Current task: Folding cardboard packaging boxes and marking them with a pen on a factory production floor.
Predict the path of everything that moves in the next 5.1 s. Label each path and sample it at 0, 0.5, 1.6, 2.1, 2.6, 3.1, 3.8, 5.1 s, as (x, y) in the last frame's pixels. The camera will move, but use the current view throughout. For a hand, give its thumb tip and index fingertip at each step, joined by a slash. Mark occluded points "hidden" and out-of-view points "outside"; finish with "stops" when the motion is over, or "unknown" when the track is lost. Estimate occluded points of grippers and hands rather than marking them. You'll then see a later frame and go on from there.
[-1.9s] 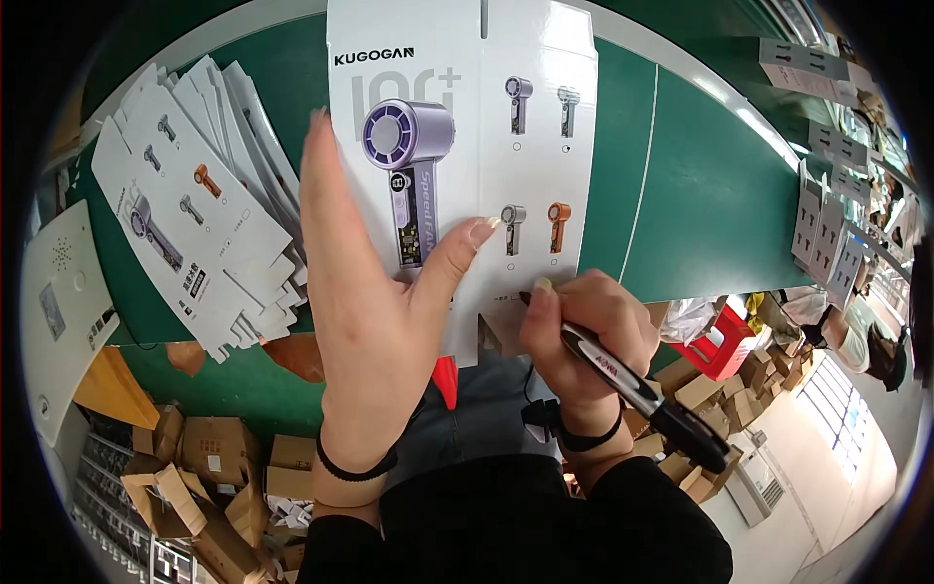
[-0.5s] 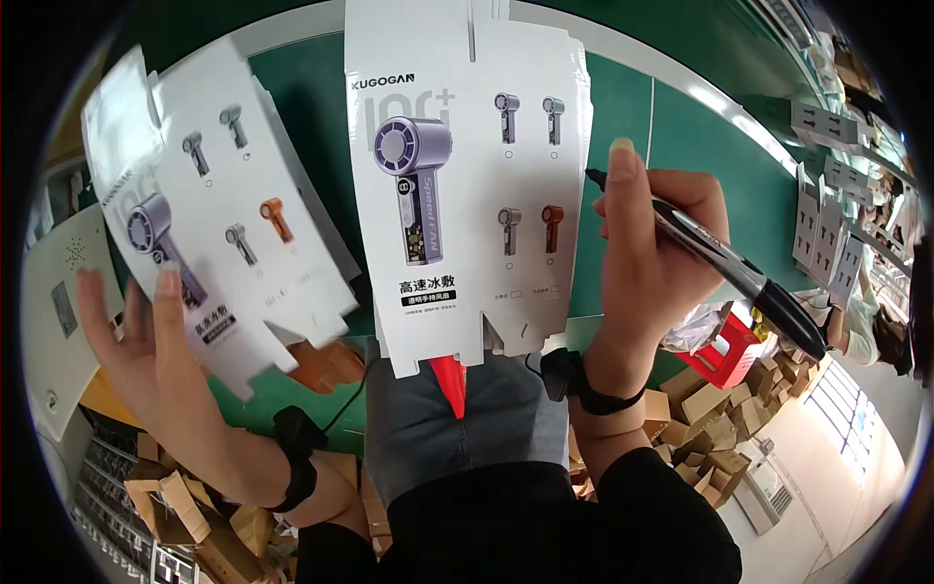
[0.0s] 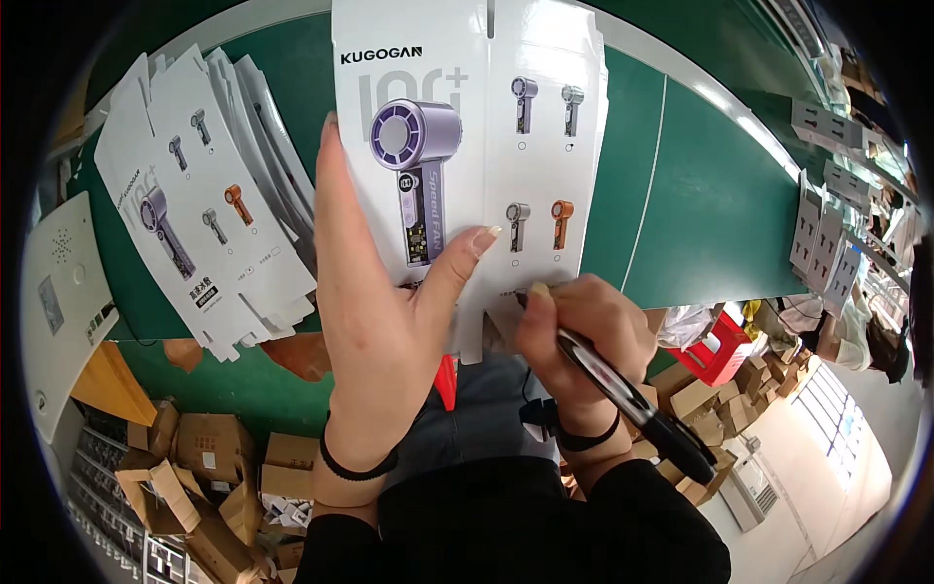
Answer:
black and silver marker pen: (620, 391) (694, 249) (660, 384) (702, 262) (638, 382) (688, 238) (696, 280) (658, 363)
black marker cap: (682, 447) (757, 308) (720, 441) (766, 335) (698, 435) (745, 294) (761, 346) (718, 425)
flat white fan box: hidden hidden (477, 191) (163, 242) (168, 237) hidden hidden hidden
flat white fan box: hidden hidden hidden hidden hidden (491, 182) (200, 208) hidden
left hand: (462, 230)/(343, 135) (307, 237)/(196, 172) (481, 213)/(369, 128) (127, 297)/(54, 307) (465, 207)/(371, 119) (220, 248)/(112, 216) (141, 266)/(97, 242) (478, 193)/(391, 113)
right hand: (543, 292)/(584, 313) (580, 163)/(616, 194) (583, 274)/(606, 301) (612, 158)/(633, 198) (561, 280)/(587, 307) (593, 142)/(615, 175) (611, 177)/(628, 215) (596, 252)/(617, 279)

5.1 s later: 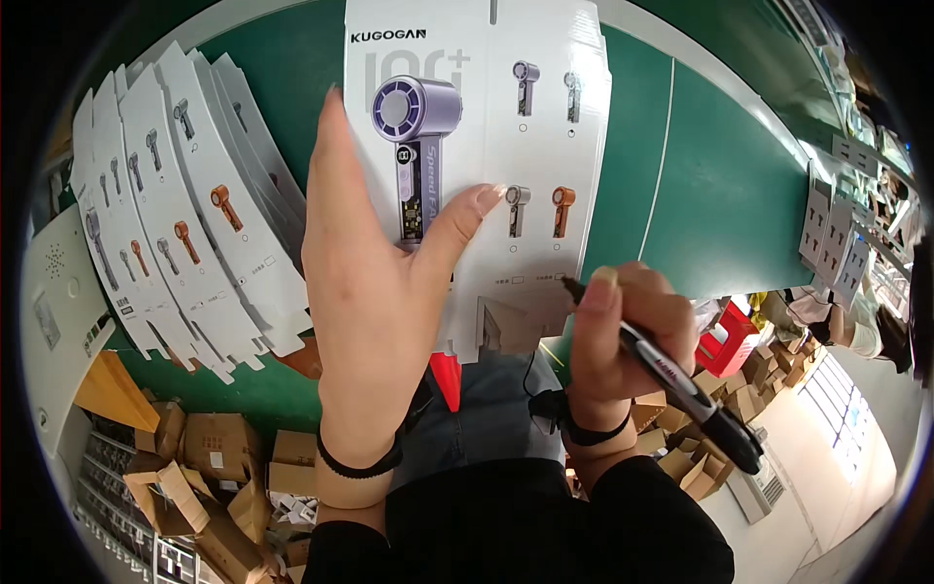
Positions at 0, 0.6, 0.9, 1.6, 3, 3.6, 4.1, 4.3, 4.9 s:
black and silver marker pen: (667, 372) (697, 236) (634, 366) (688, 335) (696, 322) (637, 382) (656, 387) (650, 370) (628, 340)
black marker cap: (731, 439) (762, 305) (707, 427) (755, 405) (758, 391) (705, 437) (674, 408) (660, 373) (650, 359)
flat white fan box: hidden hidden hidden hidden (294, 197) (216, 193) hidden hidden hidden
flat white fan box: hidden hidden hidden hidden (522, 192) (522, 192) (202, 195) (226, 154) (226, 154)
left hand: (467, 190)/(370, 108) (397, 192)/(251, 103) (468, 183)/(338, 83) (452, 195)/(343, 118) (197, 268)/(123, 217) (463, 192)/(370, 128) (102, 291)/(55, 256) unknown
right hand: (598, 251)/(622, 280) (592, 139)/(615, 178) (560, 266)/(588, 290) (620, 232)/(635, 265) (649, 234)/(654, 273) (553, 286)/(584, 303) (620, 346)/(630, 351) (618, 355)/(621, 360) (608, 333)/(607, 342)

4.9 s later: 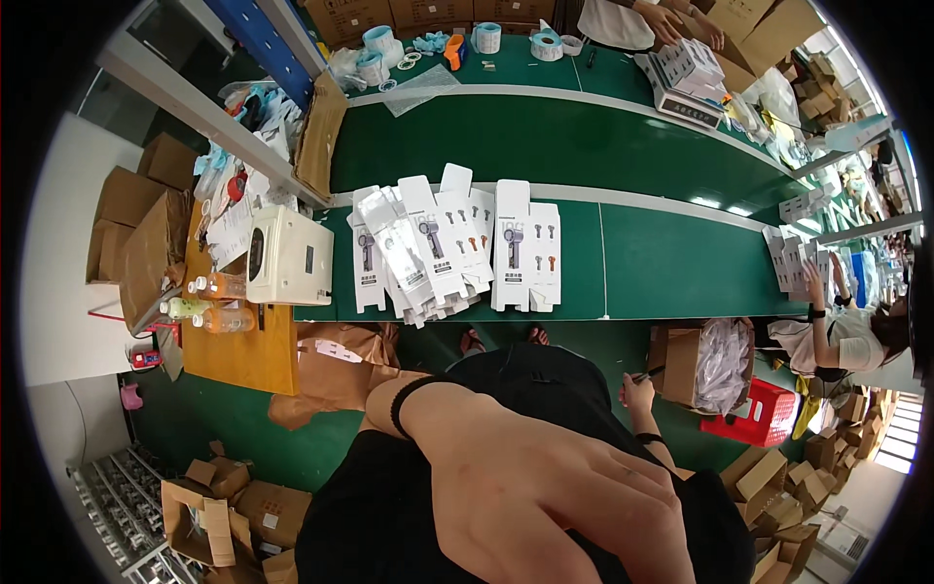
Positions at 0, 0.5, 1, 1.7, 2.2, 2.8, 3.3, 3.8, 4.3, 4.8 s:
black and silver marker pen: (641, 378) (645, 385) (588, 299) (561, 268) (641, 277) (699, 274) (697, 262) (698, 296) (705, 262) (701, 293)
black marker cap: (658, 387) (654, 385) (581, 304) (554, 271) (635, 279) (714, 293) (719, 267) (720, 296) (729, 264) (722, 292)
stack of flat white fan boxes: (527, 253) (527, 253) (532, 251) (531, 246) (615, 250) (644, 252) stops
flat white fan box: (527, 253) (527, 253) (532, 251) (531, 246) (617, 250) (645, 248) stops
left hand: outside (545, 336)/(555, 334) (510, 317)/(499, 293) (522, 283)/(517, 282) (601, 283)/(588, 283) (634, 262)/(608, 235) (649, 270)/(609, 237) (648, 265)/(614, 232) (564, 252)/(532, 232) (643, 262)/(617, 230)
right hand: (626, 375)/(627, 383) (634, 388)/(635, 391) (578, 283)/(592, 276) (555, 258)/(572, 251) (638, 264)/(646, 265) (680, 252)/(685, 246) (667, 248)/(675, 252) (666, 284)/(675, 287) (678, 246)/(683, 256) (672, 275)/(681, 285)

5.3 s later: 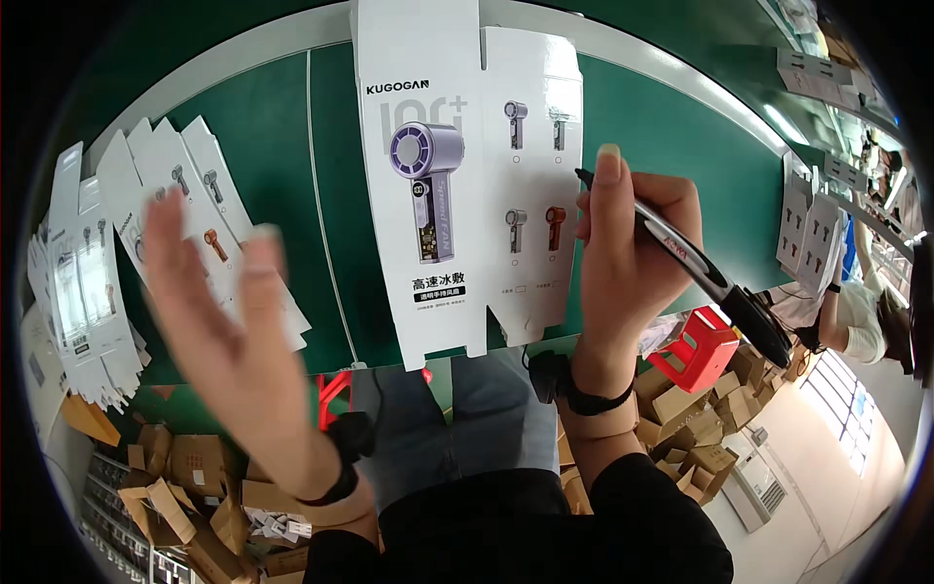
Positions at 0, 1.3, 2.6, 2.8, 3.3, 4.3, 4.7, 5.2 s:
black and silver marker pen: (689, 260) (621, 351) (678, 289) (682, 303) (675, 259) (673, 298) (663, 319) (662, 314)
black marker cap: (756, 326) (686, 391) (738, 347) (730, 361) (739, 327) (744, 365) (727, 371) (729, 373)
flat white fan box: hidden hidden (457, 183) (443, 177) (211, 239) hidden hidden hidden
flat white fan box: hidden hidden hidden hidden hidden (463, 190) (389, 201) (225, 264)
left hand: (264, 235)/(151, 209) (476, 232)/(350, 146) (441, 231)/(334, 161) (411, 259)/(304, 198) (444, 230)/(314, 150) (456, 212)/(347, 142) (340, 261)/(238, 202) (452, 205)/(343, 146)
right hand: (606, 158)/(617, 196) (560, 268)/(579, 300) (636, 205)/(630, 243) (649, 213)/(638, 248) (578, 162)/(601, 194) (579, 197)/(599, 230) (597, 237)/(607, 267) (579, 214)/(593, 245)

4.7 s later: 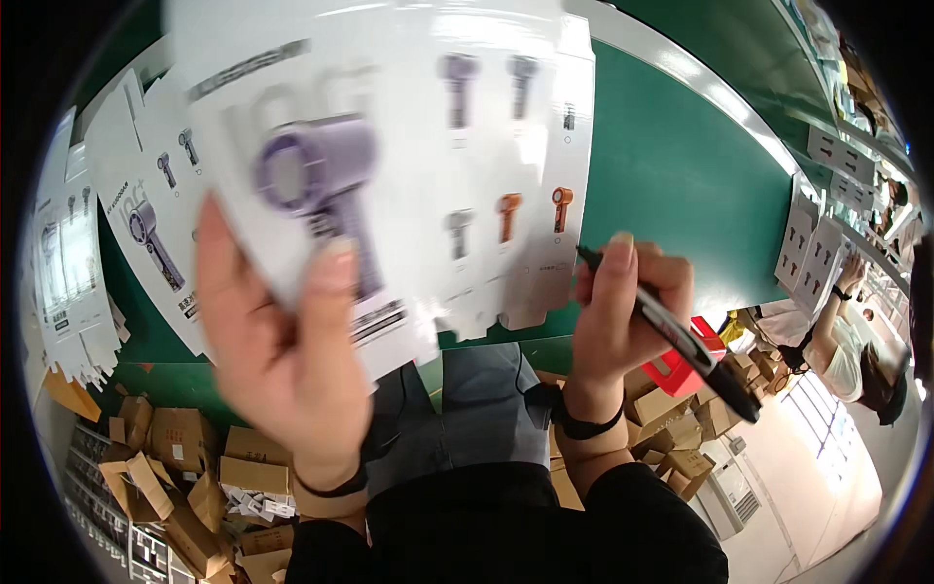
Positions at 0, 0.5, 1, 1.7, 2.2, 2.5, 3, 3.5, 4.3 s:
black and silver marker pen: (671, 331) (672, 327) (707, 272) (666, 355) (679, 311) (651, 361) (695, 258) (619, 356) (669, 303)
black marker cap: (733, 391) (735, 393) (768, 338) (719, 415) (740, 377) (706, 421) (760, 320) (685, 402) (727, 380)
flat white fan box: (387, 182) (203, 246) hidden hidden hidden hidden hidden hidden hidden
flat white fan box: hidden (468, 180) (190, 255) (197, 248) hidden hidden hidden hidden hidden
flat white fan box: hidden hidden (477, 174) (480, 178) (183, 251) (183, 251) hidden hidden hidden
flat white fan box: hidden hidden hidden hidden (473, 178) (473, 178) (160, 214) (183, 215) hidden
left hand: (327, 249)/(218, 178) (455, 191)/(339, 119) (149, 300)/(106, 270) (433, 219)/(327, 147) (409, 210)/(286, 136) (479, 201)/(353, 119) (131, 292)/(89, 270) (458, 204)/(346, 125) (436, 211)/(320, 122)
right hand: (611, 238)/(616, 270) (593, 212)/(604, 246) (614, 164)/(622, 199) (597, 254)/(604, 283) (596, 194)/(607, 228) (588, 260)/(599, 293) (612, 146)/(623, 183) (543, 257)/(568, 284) (589, 180)/(600, 215)

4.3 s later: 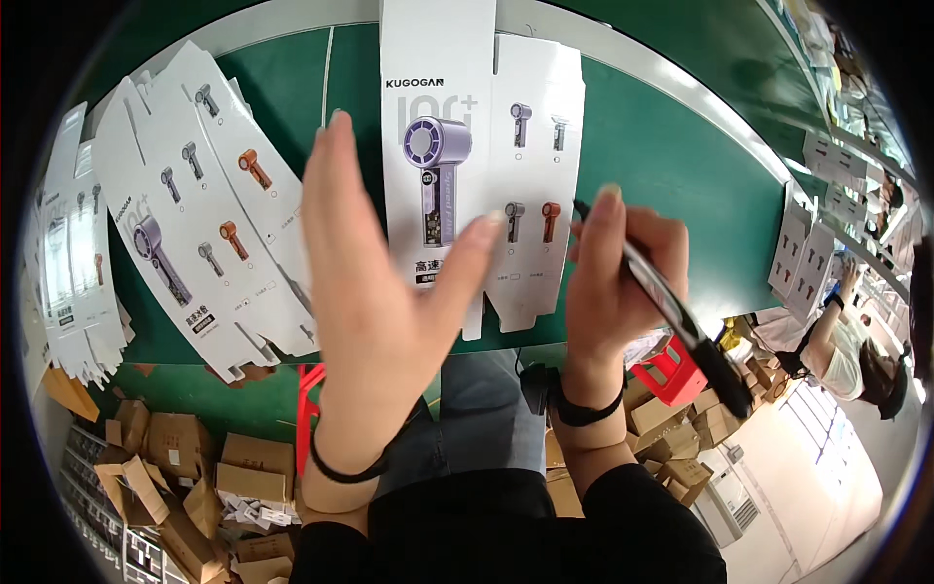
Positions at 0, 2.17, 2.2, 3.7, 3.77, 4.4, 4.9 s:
black and silver marker pen: (668, 307) (677, 308) (684, 292) (665, 409) (690, 412) hidden outside
black marker cap: (722, 378) (730, 369) (738, 347) hidden hidden hidden outside
flat white fan box: hidden (404, 198) (339, 202) hidden hidden hidden hidden
left hand: (457, 216)/(353, 127) (380, 236)/(295, 187) (289, 247)/(228, 207) (623, 493)/(580, 441) (629, 503)/(580, 457) unknown
right hand: (596, 192)/(605, 225) (632, 235)/(629, 261) (623, 213)/(623, 242) (642, 385)/(683, 365) (664, 399)/(703, 377) unknown

